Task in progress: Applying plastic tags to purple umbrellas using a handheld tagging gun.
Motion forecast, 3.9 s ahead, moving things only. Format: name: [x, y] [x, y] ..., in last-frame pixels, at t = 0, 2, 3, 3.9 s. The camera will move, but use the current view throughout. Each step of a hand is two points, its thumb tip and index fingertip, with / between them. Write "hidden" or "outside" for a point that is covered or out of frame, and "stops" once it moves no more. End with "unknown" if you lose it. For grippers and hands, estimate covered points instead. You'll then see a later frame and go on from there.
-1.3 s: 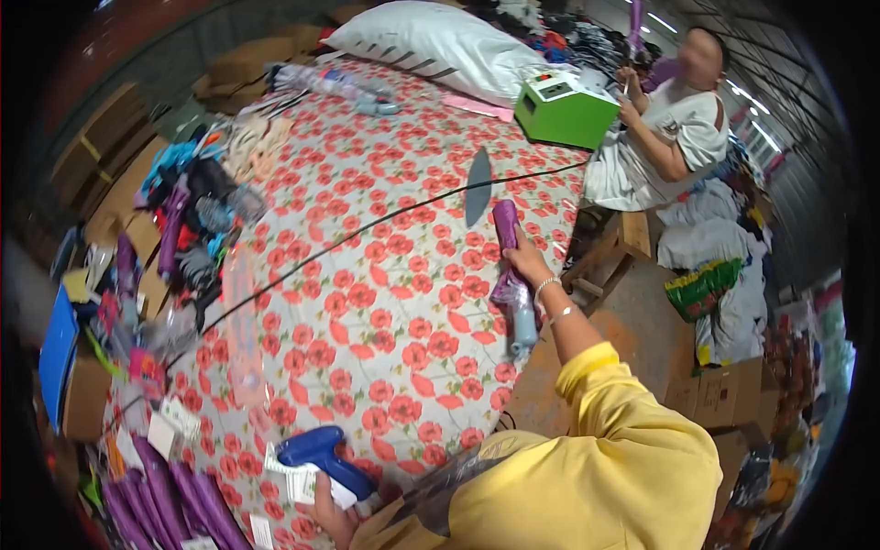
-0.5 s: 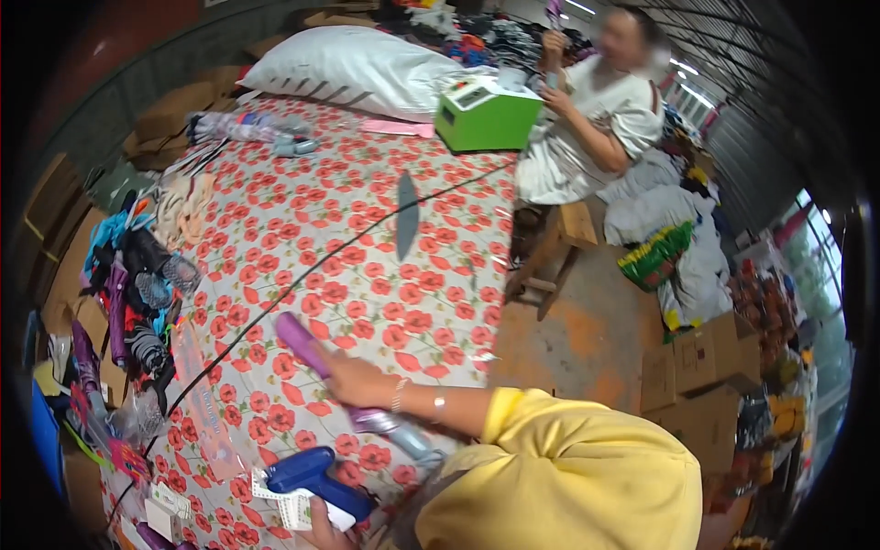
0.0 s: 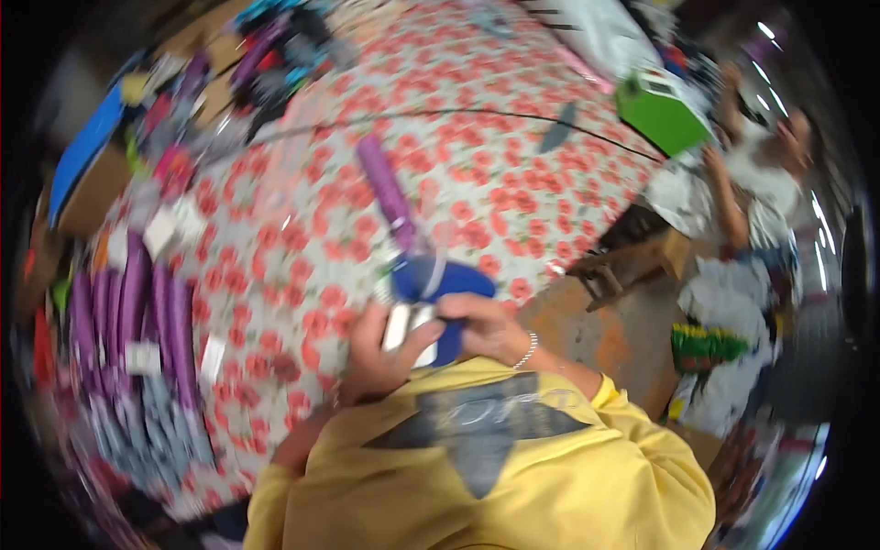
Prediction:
blue tagging gun: [443, 293] [446, 314] [538, 303] [469, 277]
stack of white paper tags: [396, 327] [375, 302] [397, 287] [95, 400]
purple folded umbrella: [396, 213] [403, 243] [382, 282] [90, 396]
white paper tag with green logo: hidden [406, 305] [422, 288] hidden
left hand: [422, 329]/[407, 303] [387, 306]/[384, 286] [393, 303]/[383, 269] [106, 410]/[94, 404]
right hand: [439, 309]/[420, 302] [428, 330]/[424, 340] [526, 318]/[509, 315] [452, 284]/[441, 291]

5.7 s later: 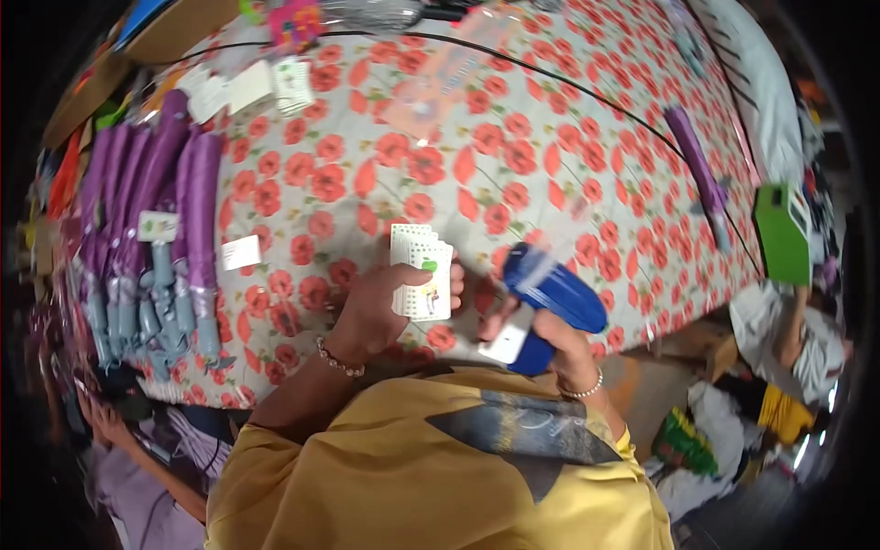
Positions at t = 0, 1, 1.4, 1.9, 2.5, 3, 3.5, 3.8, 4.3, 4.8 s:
blue tagging gun: [550, 302] [536, 305] [571, 300] [712, 215] [714, 184] [644, 255] [619, 302] [610, 314] [531, 335] [519, 329]
stack of white paper tags: [419, 272] [444, 249] [533, 281] [574, 309] [598, 307] [596, 259] [408, 215] [483, 238] [448, 277] [441, 292]
purple folded umbrella: [701, 176] [701, 176] [701, 176] [701, 176] [704, 167] [607, 223] [471, 236] [486, 237] [490, 253] [490, 257]
white paper tag with green logo: hidden [481, 252] hidden hidden hidden hidden [608, 251] [589, 272] [486, 310] [475, 301]
left hand: [431, 281]/[445, 268] [475, 275]/[459, 255] [522, 279]/[531, 259] [559, 306]/[588, 289] [579, 301]/[594, 290] [600, 285]/[591, 244] [434, 227]/[427, 194] [492, 260]/[485, 221] [464, 287]/[455, 261] [452, 293]/[452, 276]
right hand: [545, 317]/[511, 287] [520, 315]/[509, 301] [562, 292]/[530, 302] [695, 212]/[725, 201] [711, 188]/[729, 173] [610, 262]/[602, 255] [598, 309]/[580, 274] [600, 326]/[572, 291] [513, 350]/[499, 325] [499, 343]/[486, 329]

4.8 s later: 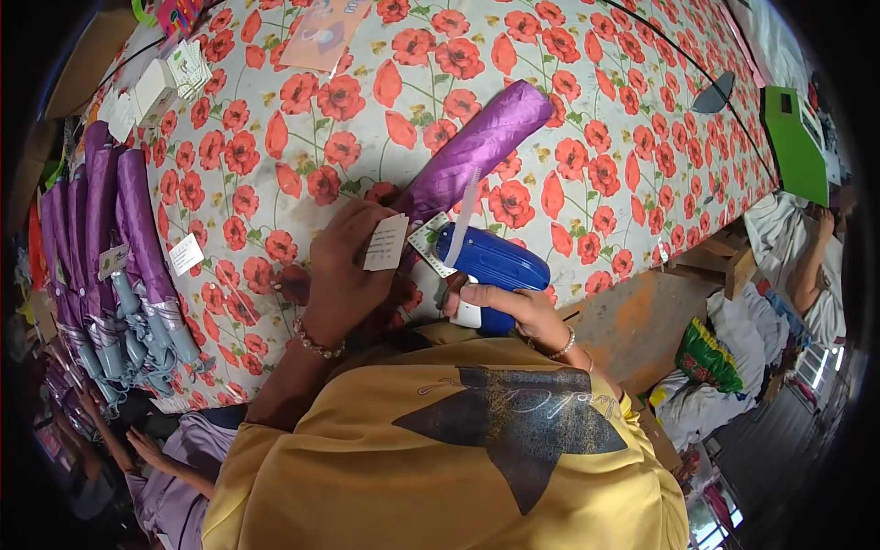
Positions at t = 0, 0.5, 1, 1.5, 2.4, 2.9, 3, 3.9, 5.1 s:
blue tagging gun: [492, 269] [491, 271] [497, 265] [642, 275] [565, 251] [543, 271] [531, 266] [517, 251] [725, 133]
stack of white paper tags: [386, 242] [392, 258] [435, 267] [417, 218] [89, 302] [409, 192] [408, 196] [394, 210] [530, 226]
purple folded umbrella: [440, 186] [436, 187] [440, 202] [428, 203] hidden hidden hidden hidden hidden
white paper tag with green logo: [432, 243] [432, 245] [448, 236] [465, 227] hidden hidden hidden hidden hidden
white paper tag with green logo: hidden hidden hidden hidden hidden [454, 208] [450, 213] [468, 225] hidden
left hand: [401, 240]/[395, 220] [396, 263]/[400, 226] [424, 278]/[427, 239] [418, 231]/[397, 187] [102, 275]/[90, 265] [449, 215]/[441, 188] [452, 216]/[441, 196] [426, 232]/[422, 218] [538, 230]/[557, 192]
right hand: [469, 291]/[453, 275] [464, 298]/[454, 248] [470, 293]/[467, 300] [611, 312]/[601, 291] [535, 273]/[521, 247] [505, 296]/[500, 257] [493, 287]/[488, 264] [486, 271]/[466, 278] [720, 141]/[736, 135]

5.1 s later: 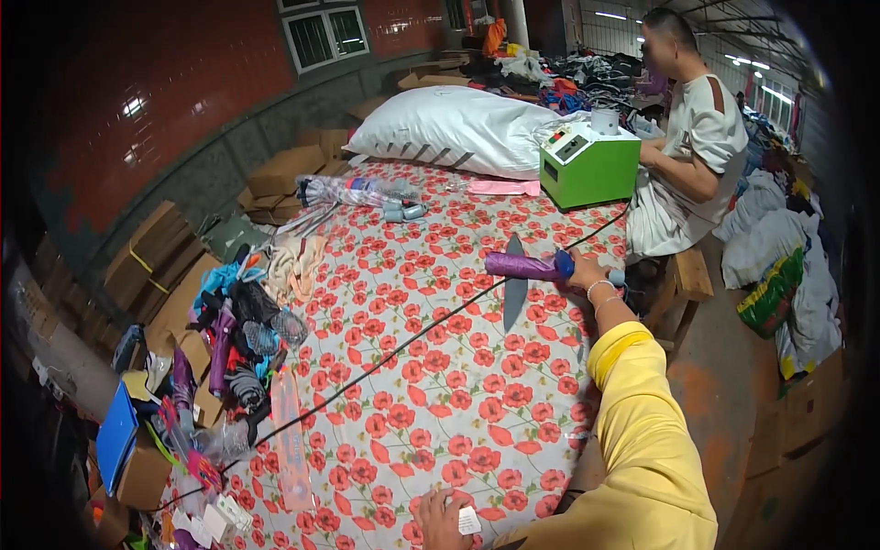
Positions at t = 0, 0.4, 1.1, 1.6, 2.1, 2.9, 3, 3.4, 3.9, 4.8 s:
blue tagging gun: [564, 264] [550, 333] [488, 513] outside outside [460, 544] [463, 542] [483, 525] [511, 483] [438, 548]
stack of white paper tags: [467, 520] [460, 516] [383, 544] outside outside outside outside outside outside [373, 546]
purple folded umbrella: [547, 269] [536, 332] [386, 522] [392, 537] [397, 540] [400, 545] [400, 547] [395, 545] outside outside
white paper tag with green logo: hidden hidden [445, 512] outside outside outside outside [431, 546] outside hidden
left hand: [477, 516]/[466, 492] [458, 517]/[462, 495] [402, 549]/[380, 527] outside outside outside outside outside/[390, 549] outside [393, 548]/[396, 539]
right hand: [568, 275]/[570, 251] [544, 352]/[550, 329] [480, 538]/[456, 524] outside outside outside outside outside [509, 507]/[499, 504] outside/[413, 542]

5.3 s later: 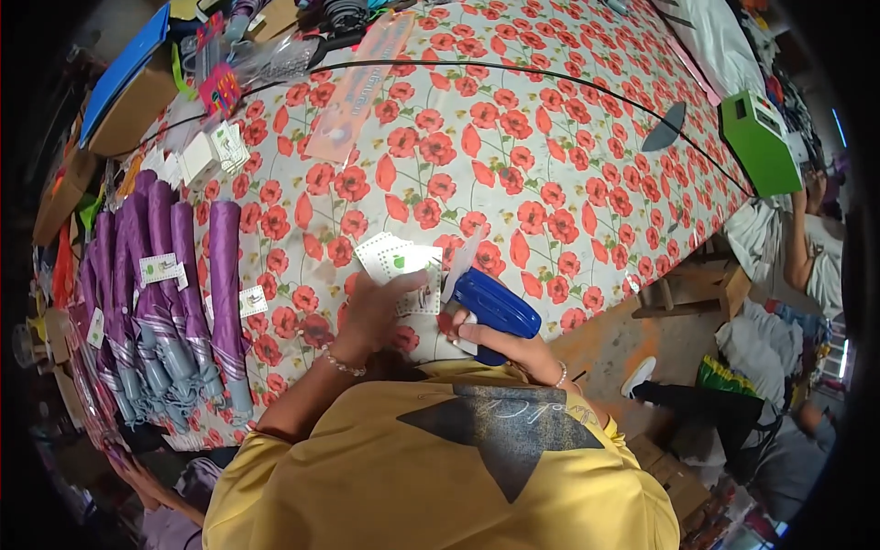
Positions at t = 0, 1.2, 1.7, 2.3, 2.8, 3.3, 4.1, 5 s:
blue tagging gun: [494, 308] [512, 277] [476, 282] [515, 302] [525, 299] [472, 278] [571, 275] [683, 167]
stack of white paper tags: [390, 261] [231, 291] [132, 312] [371, 256] [282, 253] [286, 303] [317, 224] [486, 262]
purple folded umbrella: [227, 309] [215, 297] [130, 278] hidden hidden hidden hidden hidden
purple folded umbrella: hidden hidden hidden hidden hidden hidden [735, 173] [663, 151]
white paper tag with green logo: [421, 279] [464, 273] [427, 272] [472, 265] [478, 266] [418, 267] [540, 225] [520, 228]
left hand: [416, 279]/[419, 266] [231, 289]/[217, 286] [142, 312]/[127, 303] [397, 253]/[389, 246] [311, 261]/[303, 259] [309, 320]/[285, 297] [350, 236]/[338, 228] [493, 265]/[494, 235]
right hand: [465, 333]/[459, 291] [494, 299]/[473, 266] [458, 312]/[447, 297] [488, 327]/[484, 271] [497, 326]/[493, 283] [457, 308]/[440, 281] [550, 293]/[560, 230] [672, 210]/[681, 183]

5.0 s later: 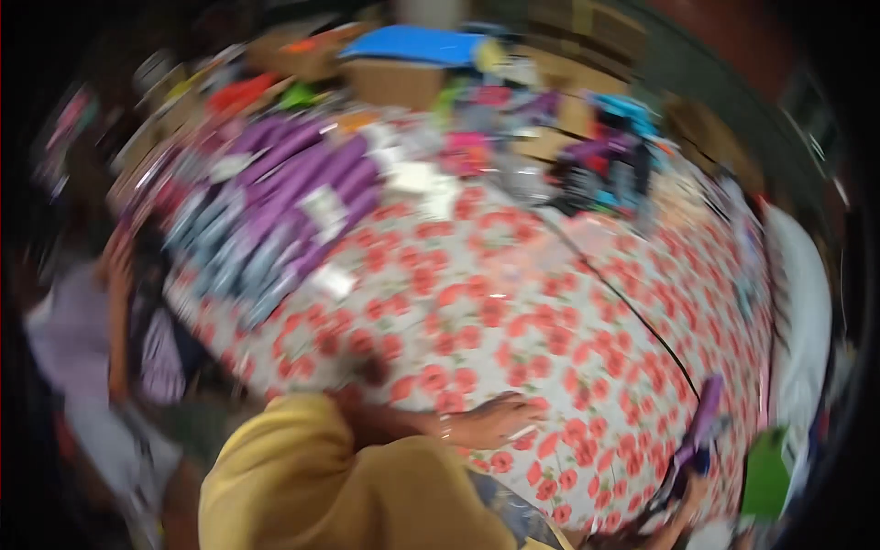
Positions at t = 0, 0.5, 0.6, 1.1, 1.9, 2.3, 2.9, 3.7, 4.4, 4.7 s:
blue tagging gun: [700, 456] [564, 460] [556, 461] [511, 483] [483, 459] [484, 457] [610, 507] [596, 496] [505, 456] [508, 449]
stack of white paper tags: [521, 432] [552, 409] [519, 392] [447, 389] [447, 391] [454, 420] [459, 406] [233, 168] [470, 375] [467, 376]
purple folded umbrella: [694, 437] [545, 408] [527, 394] [499, 389] [507, 391] [482, 386] [467, 396] [232, 150] hidden hidden
white paper tag with green logo: [566, 426] [556, 423] [555, 422] [489, 445] [459, 422] [470, 420] [485, 416] hidden hidden hidden
left hand: [523, 438]/[542, 419] [547, 426]/[561, 391] [519, 414]/[534, 379] [447, 407]/[465, 380] [451, 404]/[460, 389] [453, 435]/[468, 408] [458, 410]/[464, 387] [251, 182]/[239, 161] [485, 394]/[482, 389] [483, 395]/[477, 391]
right hand: [668, 486]/[689, 469] [555, 464]/[562, 451] [537, 454]/[549, 442] [481, 486]/[505, 451] [453, 462]/[471, 429] [455, 455]/[465, 435] [555, 490]/[551, 480] [560, 498]/[573, 482] [475, 455]/[487, 432] [477, 448]/[488, 426]

